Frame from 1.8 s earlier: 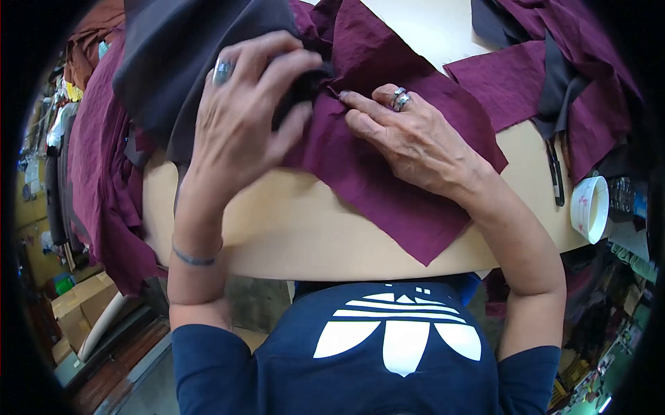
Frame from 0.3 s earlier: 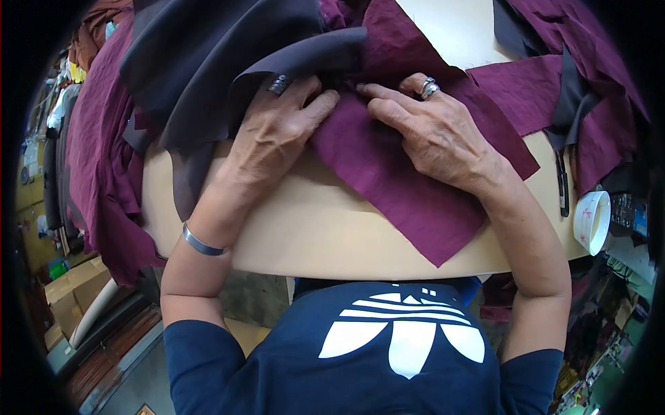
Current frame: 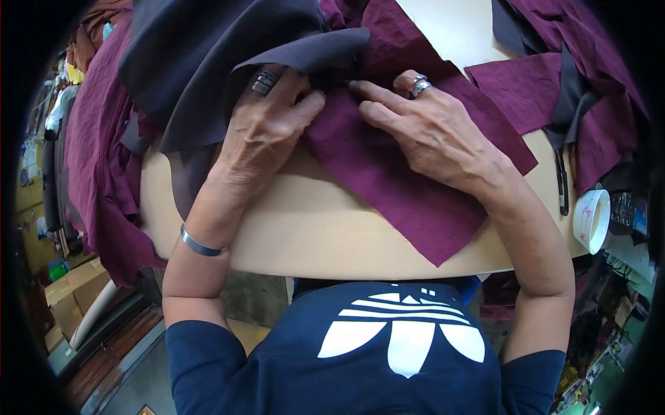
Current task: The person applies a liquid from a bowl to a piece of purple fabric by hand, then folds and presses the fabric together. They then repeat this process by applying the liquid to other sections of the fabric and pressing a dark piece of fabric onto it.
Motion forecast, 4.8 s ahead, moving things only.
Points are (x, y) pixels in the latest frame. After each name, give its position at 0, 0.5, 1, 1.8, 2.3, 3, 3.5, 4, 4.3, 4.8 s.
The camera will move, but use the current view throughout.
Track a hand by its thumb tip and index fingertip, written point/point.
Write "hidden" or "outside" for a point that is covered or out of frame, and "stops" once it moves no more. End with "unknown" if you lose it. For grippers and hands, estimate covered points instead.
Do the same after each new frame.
purple fabric piece with attached dark lining: (335, 114) (336, 127) (343, 132) (367, 110) (383, 111) (384, 156) (352, 127) (376, 123) (372, 129) (370, 118)
left hand: (300, 112)/(312, 101) (299, 119)/(317, 96) (335, 103)/(347, 79) (355, 72)/(343, 43) (359, 80)/(349, 42) (326, 171)/(345, 120) (363, 76)/(364, 110) (380, 177)/(376, 167) (375, 112)/(369, 136) (358, 57)/(364, 105)
right hand: (402, 123)/(367, 107) (376, 122)/(350, 107) (387, 124)/(365, 102) (477, 221)/(473, 202) (484, 218)/(483, 196) (573, 131)/(584, 92) (508, 80)/(500, 54) (511, 79)/(508, 52) (503, 83)/(493, 58) (502, 80)/(491, 65)

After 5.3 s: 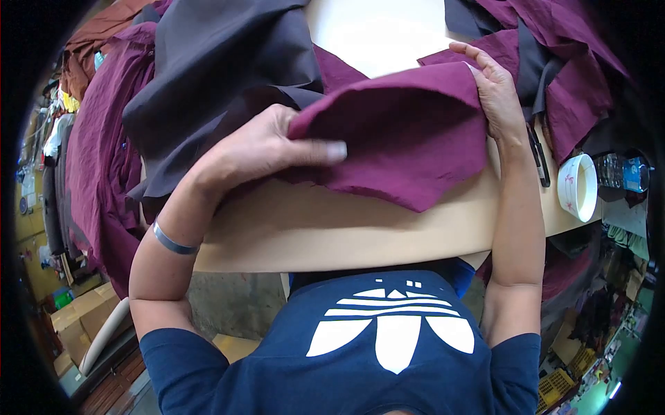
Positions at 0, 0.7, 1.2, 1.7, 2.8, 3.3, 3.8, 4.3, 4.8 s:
purple fabric piece with attached dark lining: (348, 119) (333, 133) (335, 123) (275, 149) (331, 70) (313, 91) (310, 91) (289, 84) (208, 51)
left hand: (344, 150)/(338, 156) (334, 121)/(331, 134) (337, 170)/(335, 160) (332, 299)/(313, 285) (341, 196)/(375, 114) (282, 174)/(301, 134) (291, 175)/(283, 138) (270, 130)/(265, 90) (157, 95)/(161, 78)
right hand: (456, 63)/(446, 44) (464, 68)/(455, 39) (448, 57)/(445, 30) (398, 41)/outside (475, 88)/(479, 41) (405, 204)/(405, 114) (482, 109)/(468, 38) (420, 120)/(327, 62) (187, 137)/(180, 110)

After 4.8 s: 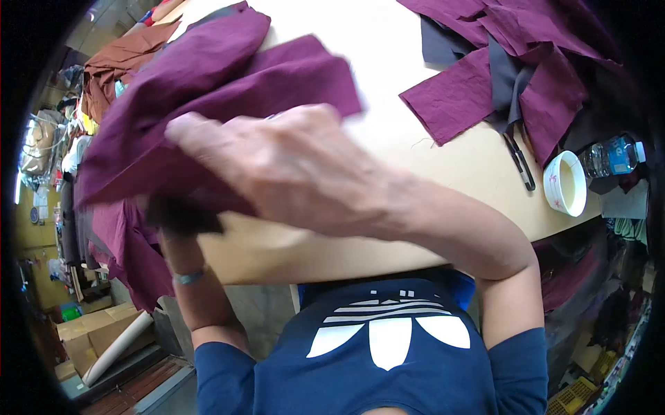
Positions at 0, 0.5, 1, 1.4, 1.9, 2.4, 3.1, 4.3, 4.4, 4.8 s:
purple fabric piece with attached dark lining: (229, 99) (289, 111) (308, 114) (315, 139) (319, 134) (319, 149) (332, 139) (342, 150) stops
left hand: (186, 129)/(188, 115) (261, 34)/(267, 34) (330, 146)/(335, 133) (264, 111)/(265, 106) (322, 142)/(330, 135) (371, 168)/(378, 130) (398, 174)/(409, 160) (423, 190)/(428, 187) (427, 191)/(434, 190) (432, 198)/(444, 198)
right hand: (223, 158)/(218, 141) (413, 96)/(404, 77) (431, 122)/(425, 77) (431, 124)/(413, 72) (406, 112)/(393, 67) (426, 139)/(414, 102) (438, 135)/(433, 104) (437, 134)/(432, 110) stops

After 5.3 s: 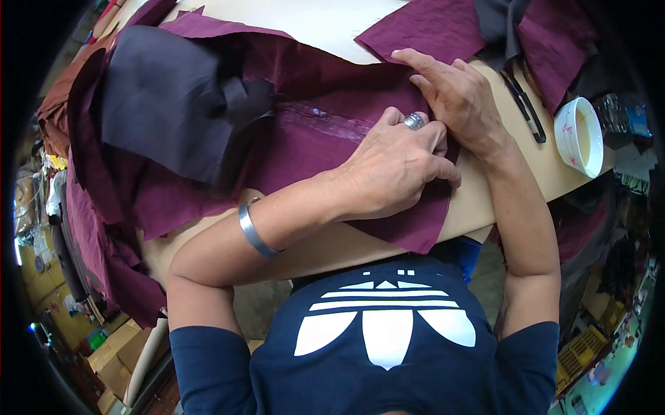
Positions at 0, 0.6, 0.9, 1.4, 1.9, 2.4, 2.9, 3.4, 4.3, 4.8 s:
purple fabric piece with attached dark lining: (286, 124) (277, 125) (279, 130) (278, 132) (276, 135) (275, 136) (275, 138) (273, 129) (253, 124) (257, 128)
left hand: (430, 176)/(445, 174) (344, 133)/(353, 125) (316, 121)/(320, 112) (292, 121)/(304, 112) (280, 117)/(287, 112) (271, 122)/(283, 118) (275, 123)/(289, 114) (256, 128)/(259, 108) (369, 179)/(388, 165) (367, 199)/(395, 181)
right hand: (412, 81)/(396, 52) (414, 80)/(396, 52) (415, 78)/(398, 54) (414, 78)/(399, 55) (414, 77)/(399, 55) (414, 78)/(398, 55) (414, 77)/(398, 55) (416, 77)/(401, 54) (412, 108)/(395, 57) (416, 143)/(405, 66)

